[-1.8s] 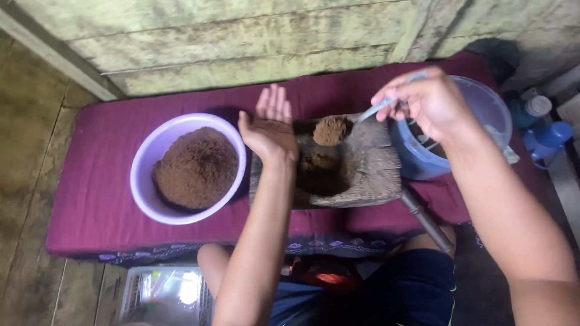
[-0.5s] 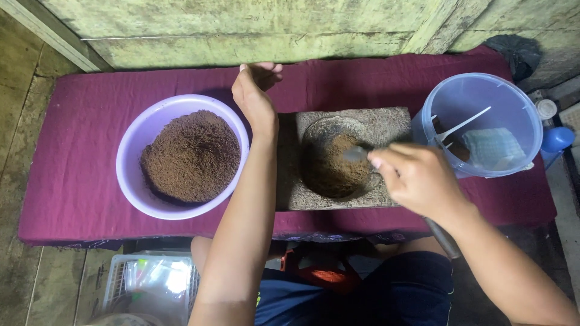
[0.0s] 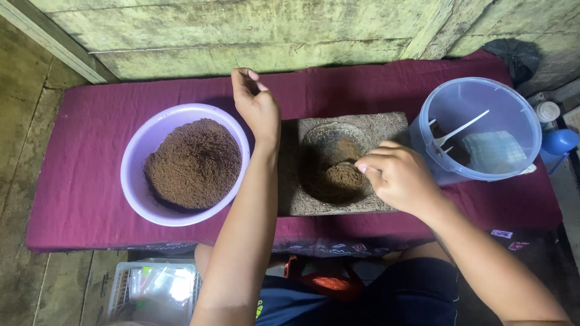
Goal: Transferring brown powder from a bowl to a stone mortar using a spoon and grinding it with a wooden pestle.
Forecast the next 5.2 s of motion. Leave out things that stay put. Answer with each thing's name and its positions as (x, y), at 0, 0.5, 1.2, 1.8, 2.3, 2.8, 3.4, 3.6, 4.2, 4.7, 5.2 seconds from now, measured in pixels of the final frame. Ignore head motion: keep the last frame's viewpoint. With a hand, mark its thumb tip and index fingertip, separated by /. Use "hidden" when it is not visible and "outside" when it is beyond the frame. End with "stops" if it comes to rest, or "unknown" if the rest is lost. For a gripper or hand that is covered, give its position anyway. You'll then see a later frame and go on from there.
metal spoon: (357, 166) (370, 142) (360, 164) (359, 183) (357, 186) (364, 178) (374, 189) (364, 168) (376, 163) (349, 198) (338, 190)
rectangular stone mortar: (343, 164) (343, 164) (339, 173) (342, 183) stops
left hand: (259, 89)/(256, 76) (265, 98)/(262, 89) (288, 127)/(275, 128) (291, 137)/(276, 136) stops
right hand: (365, 166)/(358, 170) (382, 150)/(369, 148) (367, 172)/(359, 173) (372, 193)/(362, 193) (369, 194)/(360, 195) (380, 186)/(369, 188) (388, 197)/(375, 196) (373, 183)/(364, 182) (389, 177)/(380, 175) (363, 206)/(350, 205) (349, 195)/(336, 194)

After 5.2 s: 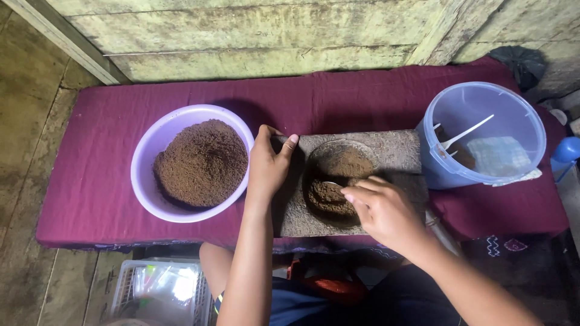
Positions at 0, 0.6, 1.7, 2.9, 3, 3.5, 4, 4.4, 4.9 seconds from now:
metal spoon: (343, 188) (364, 182) (388, 173) (369, 173) (380, 170) (543, 144) (479, 153) (446, 157) (460, 148)
rectangular stone mortar: (347, 183) (347, 184) (347, 183) (343, 165) stops
left hand: (295, 136)/(281, 137) (296, 136)/(282, 137) (290, 134)/(282, 136) (282, 107)/(276, 111) (282, 95)/(283, 95) (437, 93)/(448, 86) (452, 98)/(441, 95) (449, 91)/(446, 89) (452, 89)/(452, 86)
right hand: (353, 193)/(340, 193) (377, 191)/(367, 191) (408, 193)/(392, 191) (379, 176)/(370, 176) (393, 169)/(387, 169) (579, 145)/(559, 143) (501, 149)/(495, 154) (454, 154)/(451, 164) (462, 144)/(451, 149)

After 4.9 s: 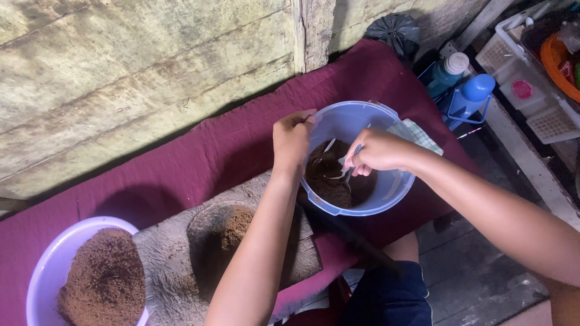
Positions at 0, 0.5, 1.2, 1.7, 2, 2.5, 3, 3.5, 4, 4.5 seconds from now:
metal spoon: (352, 165) (351, 163) (389, 138) (391, 139) (417, 119) (418, 107) (329, 133) (249, 195) (265, 231) (202, 236)
left hand: (314, 117)/(317, 109) (317, 119)/(317, 111) (272, 95)/(297, 88) (273, 105)/(301, 94) (283, 123)/(313, 105) (308, 139)/(343, 119) (244, 161)/(276, 130) (103, 251)/(130, 209) (93, 240)/(130, 200) (84, 249)/(122, 209)
right hand: (351, 161)/(346, 167) (355, 153)/(345, 155) (402, 121)/(396, 122) (406, 122)/(398, 124) (441, 98)/(427, 105) (446, 83)/(430, 93) (349, 105)/(339, 115) (260, 179)/(254, 181) (267, 224)/(261, 224) (204, 220)/(199, 219)

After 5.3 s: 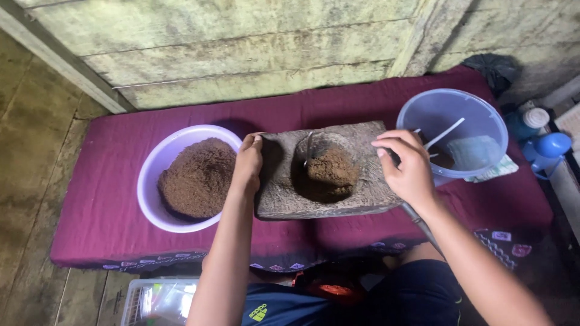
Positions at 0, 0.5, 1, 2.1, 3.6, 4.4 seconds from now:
dark wooden pestle: (422, 226) (422, 226) (422, 226) (417, 212) (404, 213) (446, 227)
left hand: (257, 136)/(264, 133) (254, 135)/(260, 134) (249, 137)/(250, 132) (404, 235)/(400, 203) (400, 241)/(395, 209) (438, 270)/(436, 224)
right hand: (381, 150)/(373, 146) (443, 209)/(436, 206) (438, 213)/(433, 209) (441, 225)/(438, 221) (417, 242)/(423, 228) (462, 268)/(469, 262)

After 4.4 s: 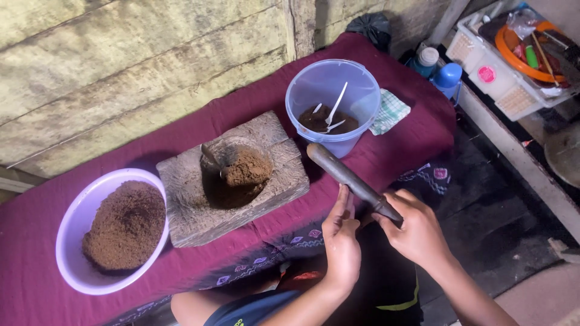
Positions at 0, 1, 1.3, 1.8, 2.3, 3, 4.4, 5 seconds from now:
metal spoon: (213, 159) (213, 159) (213, 159) (213, 159) (213, 159) (211, 156) (196, 160) (188, 164)
dark wooden pestle: (355, 185) (287, 152) (282, 146) (270, 148) (265, 145) (260, 133) (249, 143) (251, 136)
left hand: (357, 226)/(344, 185) (245, 189)/(239, 159) (199, 179)/(192, 152) (184, 175)/(178, 150) (183, 174)/(179, 151) (201, 130)/(211, 150) (189, 144)/(198, 172) (164, 144)/(177, 170)
right hand: (377, 215)/(380, 208) (319, 170)/(314, 156) (315, 155)/(310, 133) (301, 141)/(301, 138) (293, 139)/(293, 124) (260, 109)/(270, 116) (261, 139)/(270, 143) (263, 135)/(271, 136)

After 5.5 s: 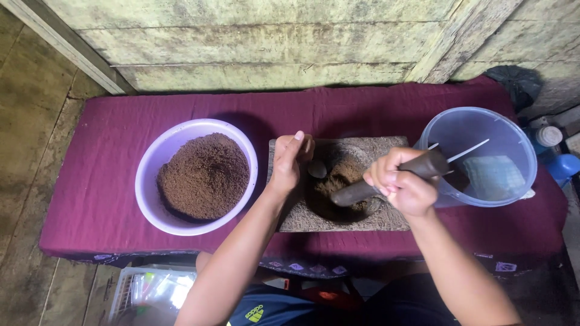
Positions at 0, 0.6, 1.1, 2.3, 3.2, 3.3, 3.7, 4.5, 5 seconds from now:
dark wooden pestle: (385, 181) (381, 197) (379, 178) (401, 192) (391, 211) (399, 198) (386, 191) (399, 174) (403, 179)
left hand: (302, 130)/(298, 159) (299, 130)/(296, 160) (286, 128)/(287, 156) stops
right hand: (387, 182)/(395, 187) (382, 204)/(387, 209) (378, 181)/(383, 188) (390, 198)/(403, 210) (393, 221)/(398, 228) (403, 205)/(406, 212) (390, 197)/(396, 202) (424, 161)/(424, 163) (431, 178)/(427, 176)

